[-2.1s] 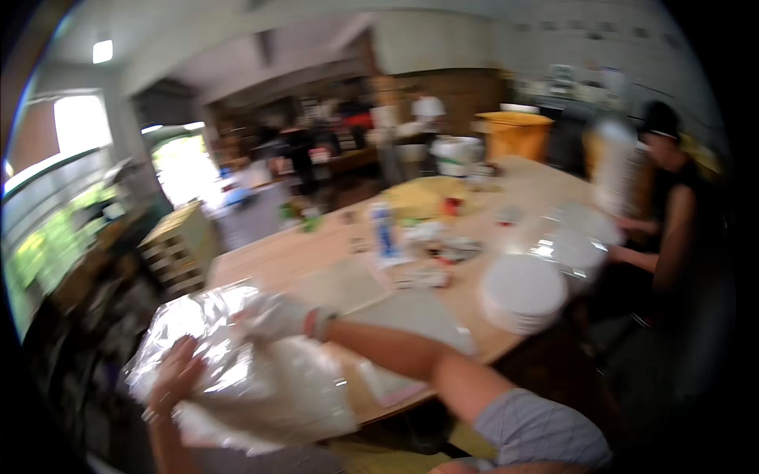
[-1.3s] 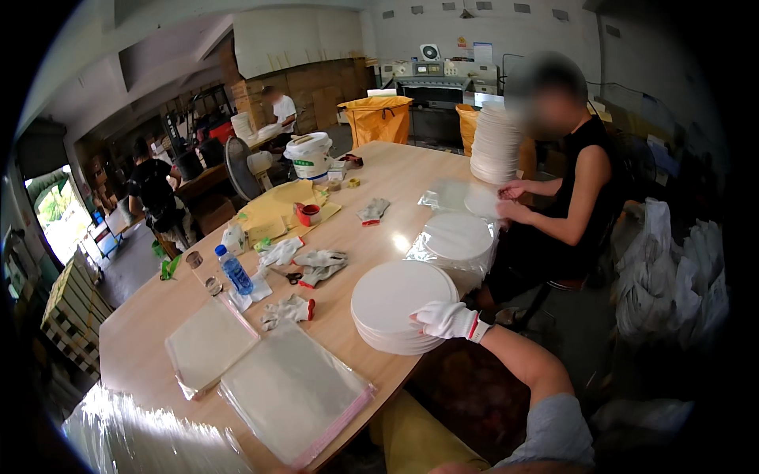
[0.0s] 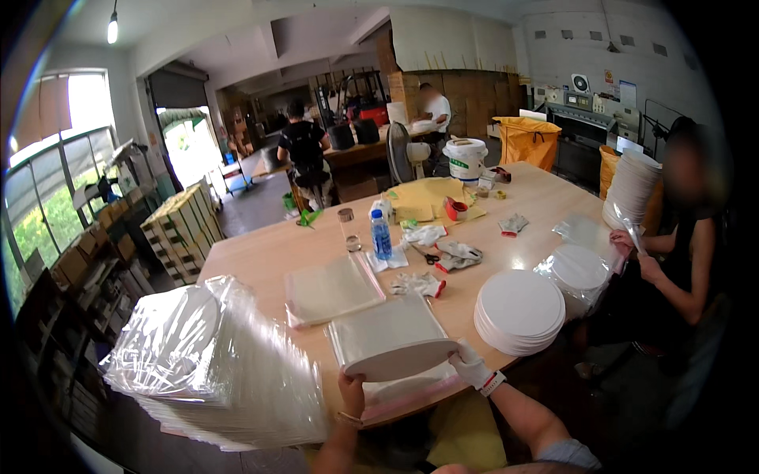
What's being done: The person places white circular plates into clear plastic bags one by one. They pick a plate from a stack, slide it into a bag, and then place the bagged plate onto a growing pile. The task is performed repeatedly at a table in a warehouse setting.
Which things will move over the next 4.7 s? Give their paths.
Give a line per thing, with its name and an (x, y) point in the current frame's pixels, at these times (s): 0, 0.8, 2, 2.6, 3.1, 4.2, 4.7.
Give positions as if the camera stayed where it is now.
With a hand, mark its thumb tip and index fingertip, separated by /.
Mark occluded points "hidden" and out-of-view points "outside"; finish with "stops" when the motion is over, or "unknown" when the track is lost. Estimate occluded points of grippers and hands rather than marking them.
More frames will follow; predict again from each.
white round plate: (400, 359) (435, 416) (404, 361) (400, 359) (400, 359) (400, 359) (411, 375)
clear plastic bag: (391, 338) (393, 351) (401, 364) stops
left hand: (361, 375)/(358, 366) (386, 381)/(386, 378) (431, 423)/(433, 419) (390, 434)/(393, 427) (381, 443)/(395, 444) (361, 449)/(357, 431) (367, 428)/(369, 434)
right hand: (449, 355)/(449, 350) (491, 416)/(482, 415) (433, 400)/(424, 394) (447, 398)/(440, 403) (399, 436)/(400, 433) (465, 389)/(464, 388) (474, 390)/(477, 389)

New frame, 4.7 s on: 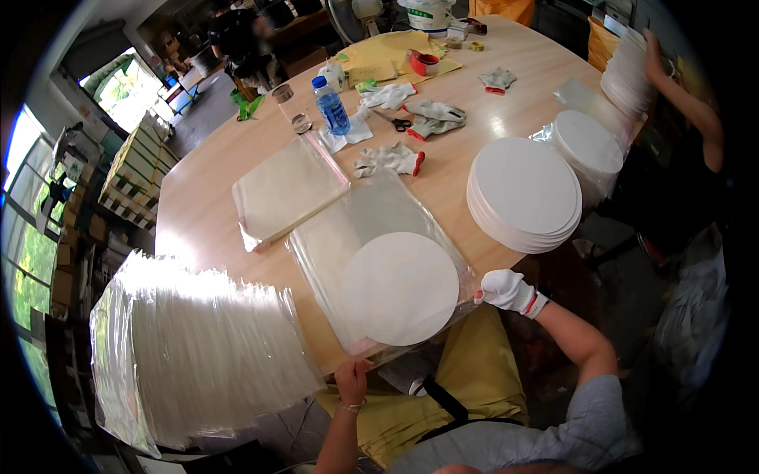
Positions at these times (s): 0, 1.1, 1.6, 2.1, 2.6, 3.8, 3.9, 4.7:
white round plate: (400, 288) (401, 289) (398, 290) (324, 284) (120, 351) stops
clear plastic bag: (382, 273) (381, 274) (383, 269) (319, 272) (123, 345) (117, 355) stops
white round plate: (527, 186) (527, 186) (527, 186) (527, 186) (527, 186) (526, 185) (527, 185) (441, 250)
left hand: (362, 359)/(367, 363) (412, 357)/(409, 360) (399, 333)/(405, 327) (337, 411)/(338, 403) (113, 397)/(77, 393) (407, 298)/(390, 280) (411, 299)/(394, 280) (393, 295)/(391, 275)
right hand: (479, 296)/(481, 294) (468, 277)/(477, 278) (475, 274)/(472, 266) (418, 303)/(402, 280) (129, 350)/(147, 356) (548, 229)/(546, 219) (549, 229)/(547, 220) (503, 253)/(511, 219)

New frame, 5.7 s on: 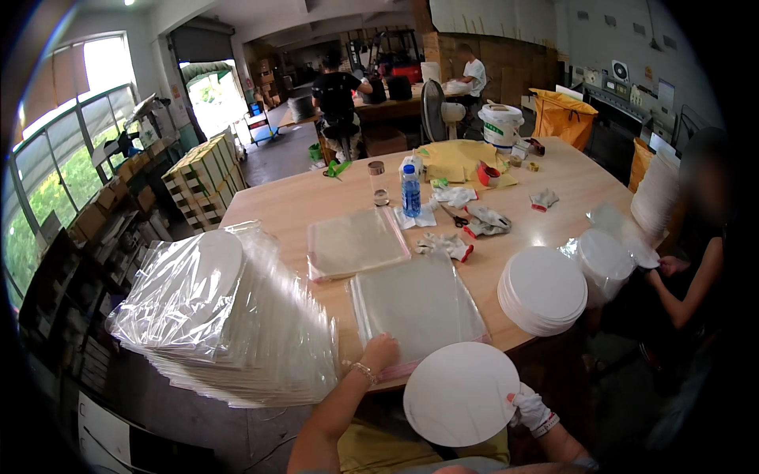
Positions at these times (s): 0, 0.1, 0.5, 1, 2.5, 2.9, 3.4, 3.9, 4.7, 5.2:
white round plate: (461, 393) (456, 397) (458, 360) (448, 350) (427, 323) (427, 323) (427, 323) (432, 334) stops
clear plastic bag: (415, 314) (420, 313) (416, 316) (424, 330) (418, 328) stops
left hand: (399, 350)/(394, 348) (406, 352)/(401, 349) (386, 343)/(381, 341) (456, 381)/(452, 372) (388, 406)/(402, 406) (381, 407)/(396, 412) (364, 404)/(369, 412) (386, 398)/(387, 397) (378, 392)/(373, 400) (426, 392)/(417, 370)
right hand: (509, 393)/(501, 384) (503, 399)/(494, 390) (489, 384)/(489, 384) (479, 382)/(479, 379) (400, 407)/(404, 403) (610, 337)/(607, 343) (485, 366)/(481, 361) (490, 368)/(492, 366) (483, 353)/(491, 354) (463, 379)/(463, 358)

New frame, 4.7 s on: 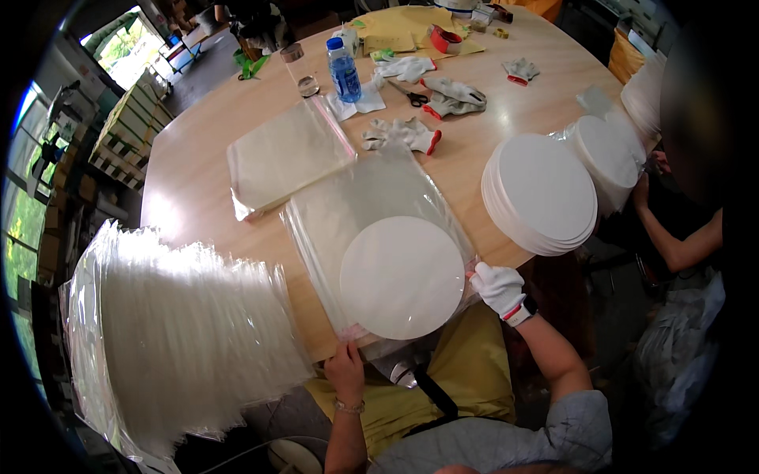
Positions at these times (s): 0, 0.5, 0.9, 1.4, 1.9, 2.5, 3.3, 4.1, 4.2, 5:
white round plate: (402, 277) (404, 275) (405, 275) (394, 275) (124, 301) (100, 318) (89, 339) stops
clear plastic bag: (383, 255) (386, 252) (390, 254) (386, 258) (114, 294) (100, 319) (89, 341) stops
white round plate: (543, 187) (543, 187) (543, 187) (543, 187) (543, 187) (543, 187) (544, 187) (527, 242) (526, 244) (472, 245)
left hand: (353, 343)/(351, 353) (409, 337)/(393, 312) (401, 340)/(405, 334) (380, 330)/(380, 321) (167, 456)/(135, 444) (100, 364)/(75, 346) outside (492, 258)/(488, 245) (490, 261)/(486, 246) (419, 280)/(419, 267)
right hand: (471, 275)/(482, 275) (452, 316)/(448, 290) (518, 329)/(519, 320) (467, 267)/(456, 256) (303, 298)/(267, 265) (119, 327)/(130, 326) (567, 237)/(566, 228) (577, 310)/(571, 293) (567, 316)/(570, 295) (551, 288)/(554, 273)

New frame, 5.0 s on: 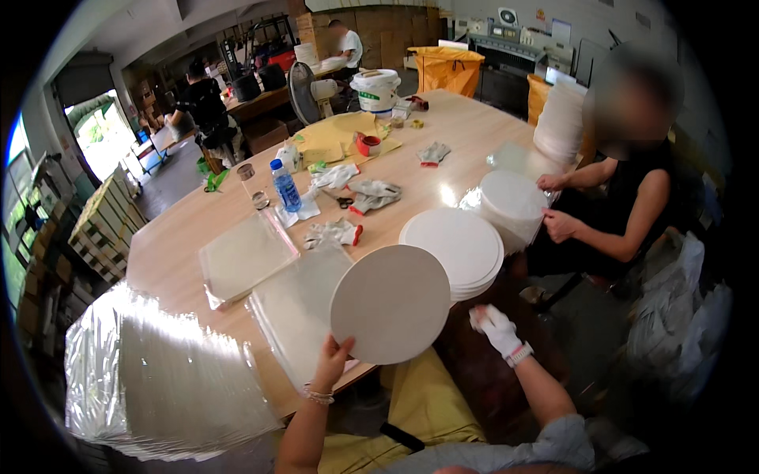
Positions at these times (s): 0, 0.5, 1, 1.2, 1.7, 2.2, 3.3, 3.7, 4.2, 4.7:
white round plate: (390, 305) (326, 320) (411, 347) (376, 376) (345, 332) (346, 337) (339, 318) (339, 318) (339, 318) (351, 335)
clear plastic bag: (302, 320) (302, 320) (302, 320) (308, 319) (301, 321) (324, 332) (324, 323) (326, 323) (329, 316) (328, 316)
left hand: (352, 338)/(351, 328) (301, 348)/(290, 333) (330, 345)/(328, 343) (325, 344)/(323, 342) (313, 346)/(314, 340) (383, 378)/(384, 371) (331, 408)/(343, 404) (317, 411)/(328, 410) (326, 403)/(325, 398) (311, 392)/(318, 400)
right hand: (479, 324)/(480, 312) (388, 308)/(383, 295) (473, 343)/(463, 337) (438, 362)/(428, 361) (397, 351)/(392, 345) (390, 363)/(386, 357) (352, 411)/(354, 407) (498, 365)/(494, 353) (417, 342)/(417, 340) (412, 330)/(420, 333)

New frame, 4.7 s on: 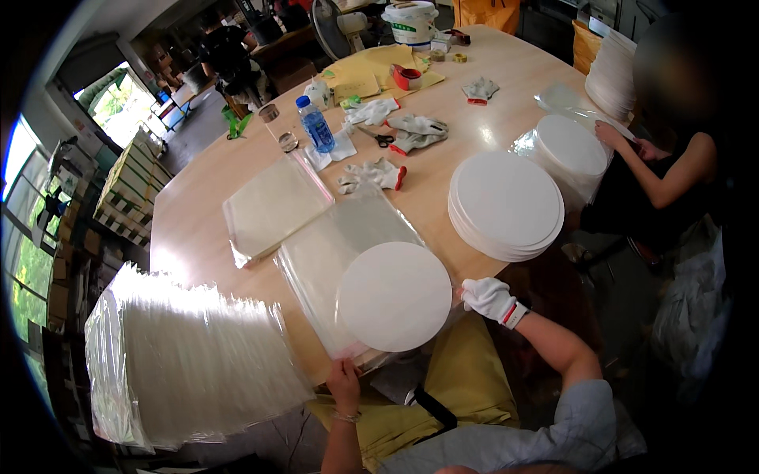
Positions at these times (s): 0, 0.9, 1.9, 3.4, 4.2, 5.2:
white round plate: (394, 296) (398, 291) (280, 307) (103, 371) stops
clear plastic bag: (370, 278) (372, 274) (274, 301) (103, 371) stops
white round plate: (508, 199) (508, 199) (508, 199) (501, 196) (377, 262) (417, 341)
clear plastic bag: hidden hidden hidden (328, 346) (328, 346) (318, 314)
left hand: (348, 358)/(354, 366) (394, 333)/(382, 317) (282, 432)/(278, 426) (319, 431)/(316, 419) (339, 306)/(332, 288) (353, 309)/(349, 302)
right hand: (461, 293)/(469, 295) (435, 322)/(434, 298) (379, 312)/(361, 284) (524, 238)/(520, 228) (438, 262)/(439, 227) (474, 341)/(463, 333)

